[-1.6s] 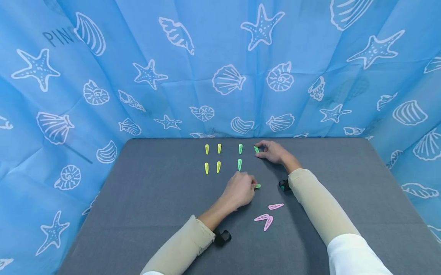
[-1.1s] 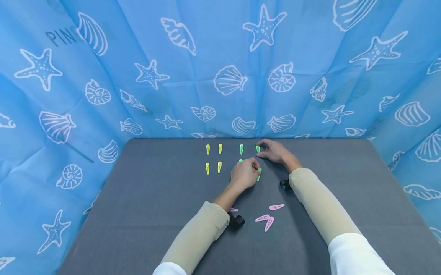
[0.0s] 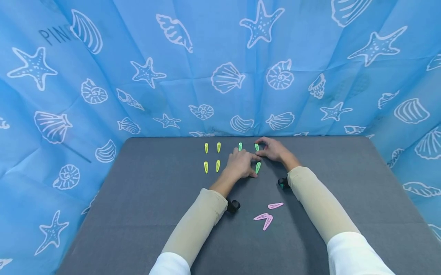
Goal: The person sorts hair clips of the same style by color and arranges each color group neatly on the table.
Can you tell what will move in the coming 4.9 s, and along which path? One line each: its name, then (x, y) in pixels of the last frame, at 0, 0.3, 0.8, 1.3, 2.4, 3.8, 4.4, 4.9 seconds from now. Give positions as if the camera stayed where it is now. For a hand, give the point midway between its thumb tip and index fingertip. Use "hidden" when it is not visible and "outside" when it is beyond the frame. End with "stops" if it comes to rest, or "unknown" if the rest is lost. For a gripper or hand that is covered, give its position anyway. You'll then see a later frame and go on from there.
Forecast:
pink hair clip: (230, 208) (230, 208) (230, 208) (230, 208) (230, 208) (206, 194) (204, 186) (204, 186)
left hand: (264, 168) (264, 168) (265, 166) (250, 150) (227, 182) (212, 188) stops
right hand: (260, 148) (260, 148) (260, 147) (261, 144) (273, 195) (277, 205) stops

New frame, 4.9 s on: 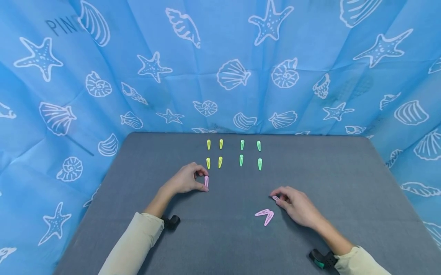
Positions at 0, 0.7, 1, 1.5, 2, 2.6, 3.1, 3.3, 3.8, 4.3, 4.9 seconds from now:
pink hair clip: (276, 199) (234, 188) (221, 185) (218, 182) stops
pink hair clip: (262, 212) (262, 212) (262, 212) (262, 212) (262, 212) (262, 212) (262, 212) (262, 213) (261, 208) (261, 207) (247, 204)
right hand: (277, 199) (238, 185) (225, 181) (221, 176) (230, 179) (257, 201) (266, 210) (268, 215) (269, 213) (269, 209) (249, 201)

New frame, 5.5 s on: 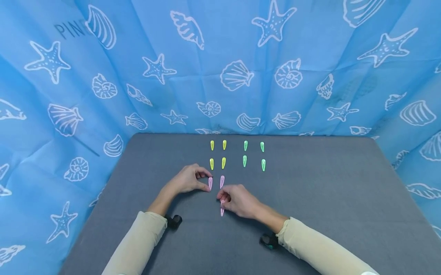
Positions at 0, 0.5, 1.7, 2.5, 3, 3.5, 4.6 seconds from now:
pink hair clip: (223, 209) (218, 209) (206, 210) stops
pink hair clip: (273, 220) (273, 220) (273, 220) (273, 220) (274, 220) (274, 215) (247, 215)
right hand: (224, 203) (219, 204) (229, 197) (270, 208) (278, 219) (279, 213) (248, 211)

